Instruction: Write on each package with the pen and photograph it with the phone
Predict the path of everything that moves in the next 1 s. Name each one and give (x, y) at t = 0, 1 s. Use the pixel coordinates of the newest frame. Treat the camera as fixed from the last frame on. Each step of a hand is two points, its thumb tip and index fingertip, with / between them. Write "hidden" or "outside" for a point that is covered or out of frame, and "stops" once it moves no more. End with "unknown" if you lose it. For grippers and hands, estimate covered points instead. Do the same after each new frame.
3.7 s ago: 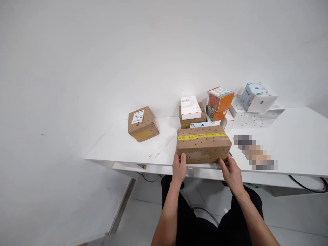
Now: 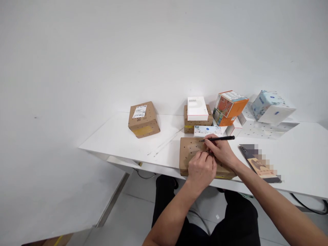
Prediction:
right hand: (205, 140)/(205, 141) (233, 154)/(235, 156)

